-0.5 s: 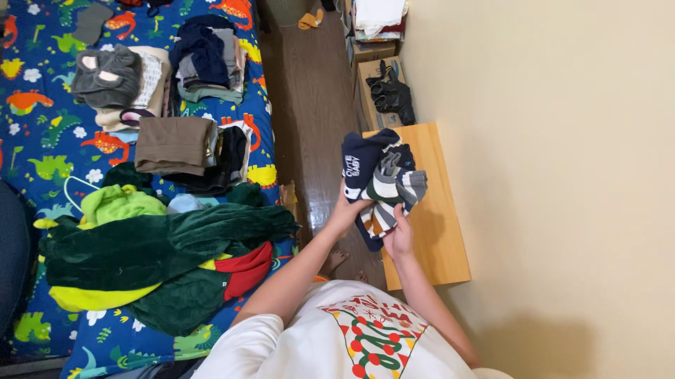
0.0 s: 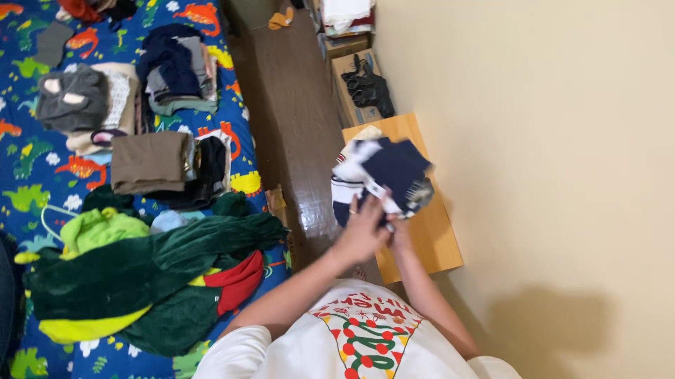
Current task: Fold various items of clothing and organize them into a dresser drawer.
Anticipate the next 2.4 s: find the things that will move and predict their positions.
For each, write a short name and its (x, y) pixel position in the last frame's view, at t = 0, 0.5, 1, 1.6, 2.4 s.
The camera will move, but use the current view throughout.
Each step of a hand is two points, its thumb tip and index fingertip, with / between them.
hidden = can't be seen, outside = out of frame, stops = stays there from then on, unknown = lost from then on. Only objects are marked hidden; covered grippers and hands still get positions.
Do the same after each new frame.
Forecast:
stack of folded shirts with navy polo: (382, 181) (436, 266) (415, 280) (386, 327) outside
small navy and cream folded clothes pile: (365, 137) (365, 137) (380, 168) (404, 205) outside
left hand: (388, 230)/(382, 191) (407, 240)/(407, 224) (372, 187)/(351, 153) (385, 206)/(375, 189) outside
right hand: (391, 215)/(388, 204) (447, 275)/(441, 266) (423, 295)/(421, 291) (385, 346)/(380, 339) outside

